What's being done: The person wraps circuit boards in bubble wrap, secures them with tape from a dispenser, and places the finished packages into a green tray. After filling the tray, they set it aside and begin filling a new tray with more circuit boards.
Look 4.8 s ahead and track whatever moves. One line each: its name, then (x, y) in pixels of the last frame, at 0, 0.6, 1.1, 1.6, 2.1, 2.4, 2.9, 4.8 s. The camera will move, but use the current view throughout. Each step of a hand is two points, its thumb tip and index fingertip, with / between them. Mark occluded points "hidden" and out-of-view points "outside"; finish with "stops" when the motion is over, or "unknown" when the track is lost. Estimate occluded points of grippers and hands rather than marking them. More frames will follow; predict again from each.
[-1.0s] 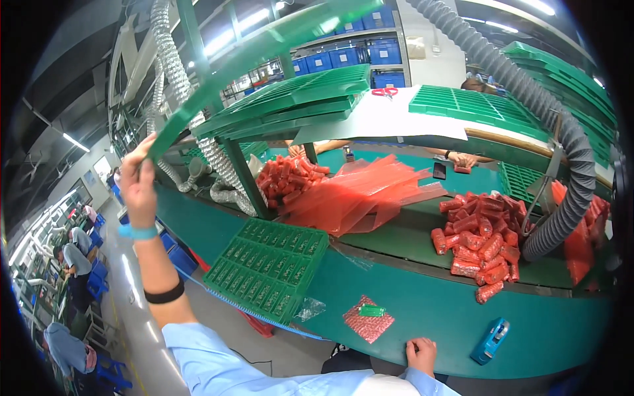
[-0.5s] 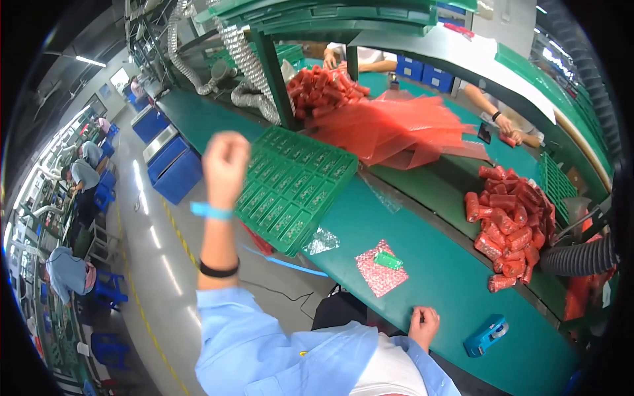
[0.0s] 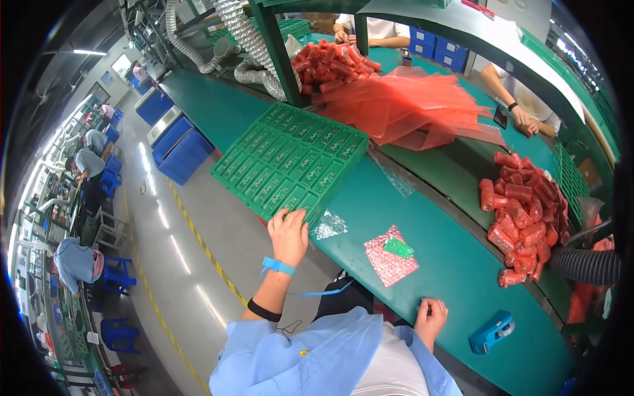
small green circuit board: (308, 203) (308, 203) (307, 203) (284, 200) (338, 223) (374, 239) stops
small green circuit board: (293, 199) (293, 199) (293, 199) (279, 197) (330, 220) (369, 237) (375, 232) (375, 232)
left hand: (298, 230)/(295, 213) (298, 223)/(293, 210) (298, 224)/(295, 213) (282, 211)/(277, 207) (307, 213)/(303, 211) (358, 227)/(356, 218) (268, 194)/(262, 185) (310, 189)/(309, 178)

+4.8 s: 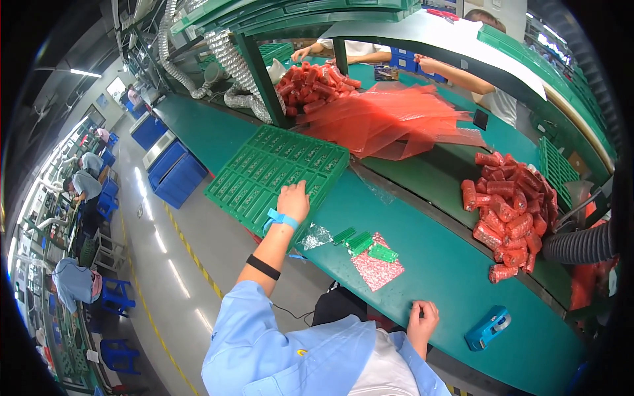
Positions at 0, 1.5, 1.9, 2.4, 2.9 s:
small green circuit board: hidden (291, 164) (286, 165) (298, 168) (371, 214)
left hand: (297, 200)/(296, 190) (287, 168)/(286, 164) (283, 172)/(277, 166) (296, 176)/(291, 174) (369, 214)/(367, 207)

